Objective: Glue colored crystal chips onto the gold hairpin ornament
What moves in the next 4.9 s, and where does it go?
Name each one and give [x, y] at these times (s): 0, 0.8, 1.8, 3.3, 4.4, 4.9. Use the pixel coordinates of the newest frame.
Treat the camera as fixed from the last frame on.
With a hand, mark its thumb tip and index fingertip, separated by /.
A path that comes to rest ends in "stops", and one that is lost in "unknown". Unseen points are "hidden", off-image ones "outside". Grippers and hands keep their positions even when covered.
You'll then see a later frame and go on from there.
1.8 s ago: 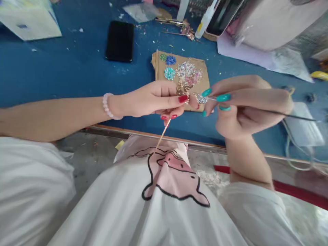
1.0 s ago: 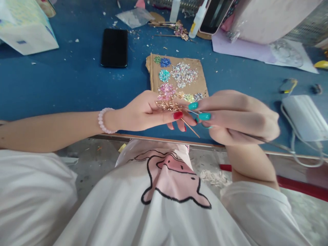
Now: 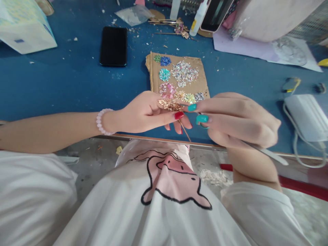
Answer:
gold flower hairpin: [173, 106] [173, 104] [173, 104] [167, 87] [159, 81] [165, 92]
metal tweezers: [235, 135] [232, 134] [228, 135] [238, 106] [224, 82] [221, 81]
left hand: [188, 121]/[188, 133] [190, 127]/[185, 132] [189, 128]/[181, 137] [179, 103]/[179, 109] [181, 92]/[168, 99] [173, 110]/[174, 110]

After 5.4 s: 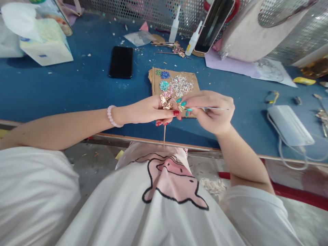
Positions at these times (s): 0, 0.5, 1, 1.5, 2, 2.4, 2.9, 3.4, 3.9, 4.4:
metal tweezers: [202, 107] [200, 115] [200, 117] [199, 119] [199, 120] [199, 121] [198, 121] [197, 123] [198, 124] [199, 125]
left hand: [178, 117]/[173, 121] [184, 120]/[168, 122] [181, 117]/[164, 123] [179, 118]/[170, 123] [177, 117]/[171, 123] [176, 116]/[175, 122] [177, 118]/[164, 122] [180, 119]/[167, 123] [181, 120]/[167, 124] [182, 120]/[163, 125]
right hand: [187, 108]/[182, 108] [187, 111]/[180, 112] [188, 113]/[180, 111] [187, 115]/[180, 113] [187, 114]/[179, 114] [188, 115]/[179, 116] stops

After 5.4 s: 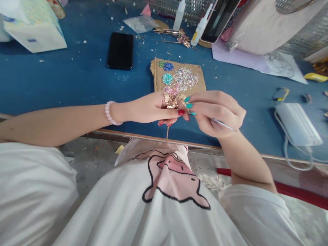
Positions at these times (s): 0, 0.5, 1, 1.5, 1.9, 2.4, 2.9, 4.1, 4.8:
gold flower hairpin: [171, 102] [171, 104] [168, 101] [167, 88] [172, 88] [164, 79] [143, 45] [150, 64] [163, 71]
metal tweezers: hidden hidden hidden [247, 67] [235, 68] [237, 55] [217, 82] hidden [222, 83]
cardboard with crystal chips: [180, 83] [180, 83] [180, 83] [180, 83] [180, 83] [180, 83] [180, 83] [175, 73] [175, 69]
left hand: [182, 115]/[183, 123] [185, 119]/[190, 128] [182, 117]/[193, 116] [177, 91]/[171, 98] [181, 100]/[176, 99] [173, 76]/[169, 86] [149, 43]/[151, 47] [154, 66]/[156, 67] [163, 79]/[166, 79]
right hand: [195, 110]/[188, 111] [198, 110]/[190, 112] [199, 94]/[193, 93] [197, 82]/[192, 78] [193, 82]/[190, 80] [209, 66]/[205, 70] [208, 84]/[213, 88] [189, 98]/[192, 73] [192, 51]/[198, 35]

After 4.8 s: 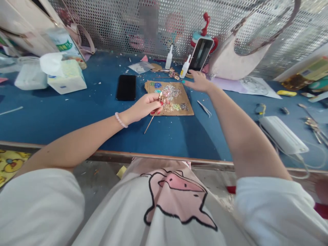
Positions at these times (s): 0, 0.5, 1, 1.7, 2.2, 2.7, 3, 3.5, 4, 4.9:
gold flower hairpin: [160, 101] [165, 105] [171, 106] [173, 109] [173, 109] [173, 110] [176, 118] [172, 125] [173, 124] [171, 127]
glue bottle with yellow label: [185, 68] [186, 66] [187, 65] [194, 90] [193, 91] [192, 92] [192, 92] [197, 91] [185, 131] [181, 131]
small white glue cap: hidden hidden [193, 52] [202, 79] [199, 81] [199, 81] [199, 81] [213, 80] [176, 146] [167, 142]
left hand: [160, 107]/[163, 107] [162, 111]/[173, 108] [168, 113]/[165, 118] [172, 115]/[173, 121] [170, 117]/[175, 122] [170, 117]/[178, 119] [174, 121]/[176, 124] [171, 125]/[175, 121] [168, 124]/[174, 124] [169, 143]/[160, 142]

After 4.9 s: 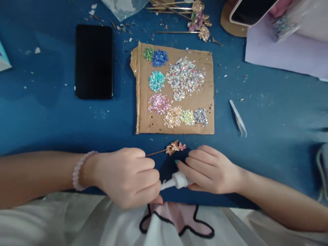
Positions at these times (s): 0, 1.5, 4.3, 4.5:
glue bottle with yellow label: [184, 179] [184, 174] [202, 149] [209, 139]
small white glue cap: [161, 187] hidden [162, 143] [162, 143]
left hand: [162, 193]/[150, 182] [155, 146]/[136, 153] unknown
right hand: [183, 180]/[177, 163] [185, 174]/[176, 157] [192, 150]/[192, 138] [199, 141]/[198, 130]

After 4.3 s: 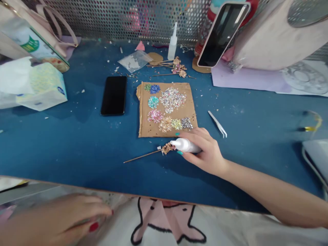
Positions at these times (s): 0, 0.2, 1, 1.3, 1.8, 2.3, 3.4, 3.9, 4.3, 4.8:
gold flower hairpin: [165, 149] [165, 149] [168, 149] [168, 150] [175, 152] [180, 149] stops
glue bottle with yellow label: [187, 146] [192, 138] [200, 133] [206, 138] [206, 142] [207, 149] [207, 147] [206, 150] [207, 151] [211, 150]
right hand: [180, 148]/[178, 137] [185, 141]/[183, 132] [196, 138]/[197, 129] [199, 145]/[202, 132] [197, 148]/[203, 139] [199, 150]/[200, 145] [198, 150]/[202, 146] [192, 155]/[196, 148] [195, 157]/[190, 147] [200, 157]/[192, 146]

